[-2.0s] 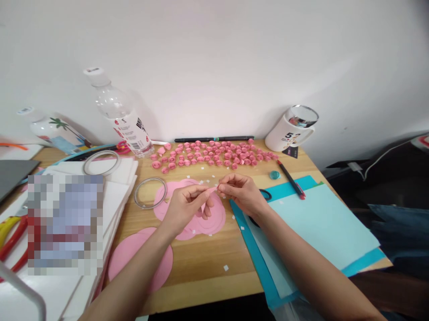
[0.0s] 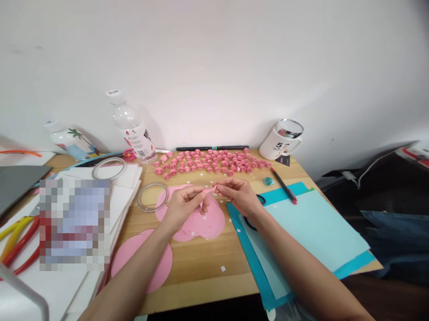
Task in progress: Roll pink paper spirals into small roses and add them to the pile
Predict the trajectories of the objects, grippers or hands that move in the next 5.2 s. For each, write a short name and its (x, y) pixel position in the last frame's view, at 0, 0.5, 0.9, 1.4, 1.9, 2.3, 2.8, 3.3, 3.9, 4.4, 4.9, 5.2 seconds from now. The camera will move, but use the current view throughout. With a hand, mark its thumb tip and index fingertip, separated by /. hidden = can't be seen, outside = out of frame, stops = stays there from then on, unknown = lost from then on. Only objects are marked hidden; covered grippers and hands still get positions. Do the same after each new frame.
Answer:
pink paper spiral rose: (209, 195) (208, 195) (209, 200) (213, 196) (211, 195) (213, 196) (212, 197) (211, 197) (210, 204) (207, 201) (208, 196) (211, 200)
right hand: (236, 187)/(236, 185) (235, 187)/(233, 184) (232, 193)/(235, 188) (233, 192)/(236, 189) (233, 188)/(231, 186) (233, 191)/(235, 188) (232, 192)/(234, 189) (231, 192)/(230, 189) (228, 202)/(234, 198) (222, 209)/(230, 201) (227, 197)/(230, 195) (230, 191)/(233, 190)

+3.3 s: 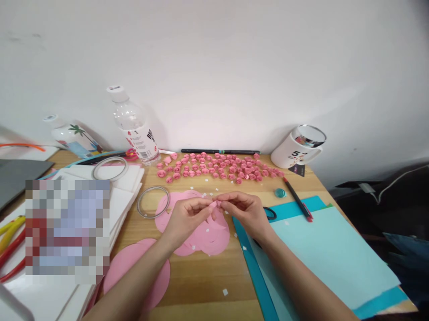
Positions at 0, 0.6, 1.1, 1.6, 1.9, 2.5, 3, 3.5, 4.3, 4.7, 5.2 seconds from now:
left hand: (234, 206)/(235, 214) (234, 210)/(236, 217) (231, 208)/(230, 208) (230, 204)/(228, 203) (231, 206)/(230, 206) (228, 202)/(226, 201) (237, 213)/(232, 201) (234, 206)/(229, 209) (233, 205)/(229, 211) (231, 205)/(228, 203) (231, 204)/(230, 201)
right hand: (238, 204)/(237, 200) (234, 217)/(241, 211) (226, 223)/(236, 213) (233, 210)/(235, 206) (236, 203)/(239, 201) (232, 207)/(236, 210) (235, 204)/(236, 203) (234, 207)/(236, 208) (231, 212)/(227, 216) (232, 211)/(227, 216) (234, 208)/(233, 209)

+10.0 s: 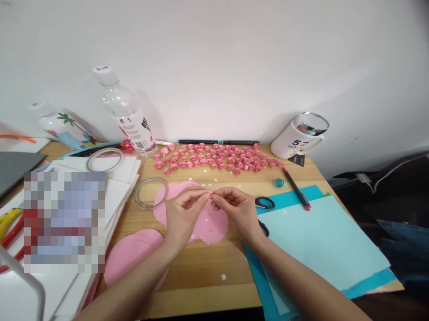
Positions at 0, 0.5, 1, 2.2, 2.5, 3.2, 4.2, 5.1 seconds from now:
pink paper spiral rose: (210, 194) (210, 194) (213, 197) (210, 198) (210, 197) (209, 201) (209, 217) (180, 180)
thin white tape roll: (151, 193) (151, 193) (151, 193) (151, 193) (151, 193) (151, 193) (152, 176) (205, 191)
left hand: (227, 195)/(229, 193) (227, 195)/(230, 194) (229, 199)/(234, 199) (230, 201)/(231, 193) (229, 199)/(233, 195) (225, 206)/(232, 199) (225, 218)/(233, 210) (201, 181)/(200, 175)
right hand: (230, 196)/(231, 194) (231, 195)/(231, 196) (232, 199)/(237, 194) (233, 200)/(236, 195) (231, 198)/(235, 196) (224, 206)/(218, 204) (180, 189)/(182, 189) (242, 190)/(236, 194)

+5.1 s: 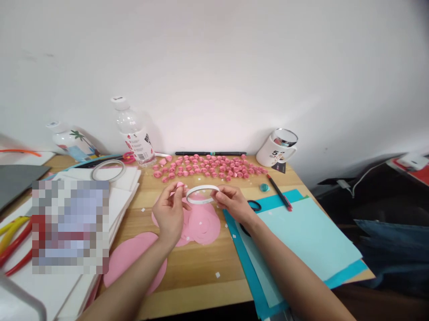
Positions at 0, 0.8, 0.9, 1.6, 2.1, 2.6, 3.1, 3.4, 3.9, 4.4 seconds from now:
pink paper spiral rose: (180, 185) (186, 187) (187, 187) (197, 192) (199, 194) (188, 191) (184, 190) stops
thin white tape roll: (202, 194) (202, 201) (202, 202) (201, 207) (208, 205) (196, 199) (197, 201) (197, 199) (193, 197) (194, 196)
black-handled scissors: (247, 213) (247, 213) (247, 213) (247, 213) (247, 213) (247, 213) (247, 213) (240, 212) (241, 212) (233, 211)
left hand: (199, 185)/(198, 182) (205, 188)/(203, 184) (207, 188)/(205, 185) (215, 195)/(215, 192) (218, 196)/(219, 193) (204, 193)/(207, 189) (202, 192)/(204, 188) (200, 191)/(204, 188) (198, 189)/(201, 187) (203, 190)/(204, 188)
right hand: (233, 192)/(229, 197) (229, 193)/(227, 189) (229, 192)/(227, 190) (229, 194)/(225, 192) (230, 194)/(224, 192) (224, 204)/(219, 196) (234, 204)/(228, 197) (260, 215)/(253, 202) (271, 214)/(261, 206) (252, 221)/(244, 197)

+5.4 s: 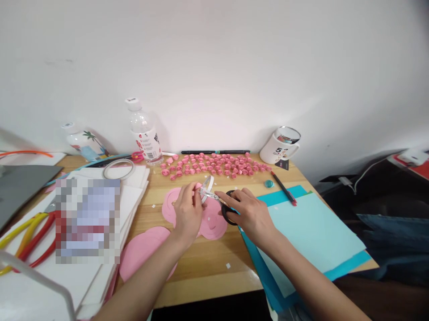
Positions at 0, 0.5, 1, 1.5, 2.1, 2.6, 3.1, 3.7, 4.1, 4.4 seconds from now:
pink paper spiral rose: (198, 186) (196, 187) (201, 190) (210, 192) (208, 189) (211, 191) (212, 191) stops
thin white tape roll: (206, 189) (205, 193) (208, 202) (208, 203) (208, 202) (208, 202) (209, 202) (210, 199) stops
black-handled scissors: (223, 202) (242, 200) (247, 206) (250, 201) stops
small white piece of tape: hidden (231, 189) (234, 202) (234, 201) (231, 200) (228, 179) (215, 188) (216, 192) stops
left hand: (215, 188)/(218, 185) (213, 189)/(216, 186) (217, 191)/(219, 190) (225, 193)/(229, 192) (226, 188)/(227, 188) (230, 191)/(231, 191) stops
right hand: (250, 205)/(233, 193) (264, 203)/(255, 190) (271, 203)/(259, 200) (255, 199)/(254, 201) (255, 197)/(255, 201) (242, 187)/(246, 193) (231, 194)/(234, 198) (231, 194)/(233, 198) (231, 194)/(233, 190) (235, 193)/(237, 193)

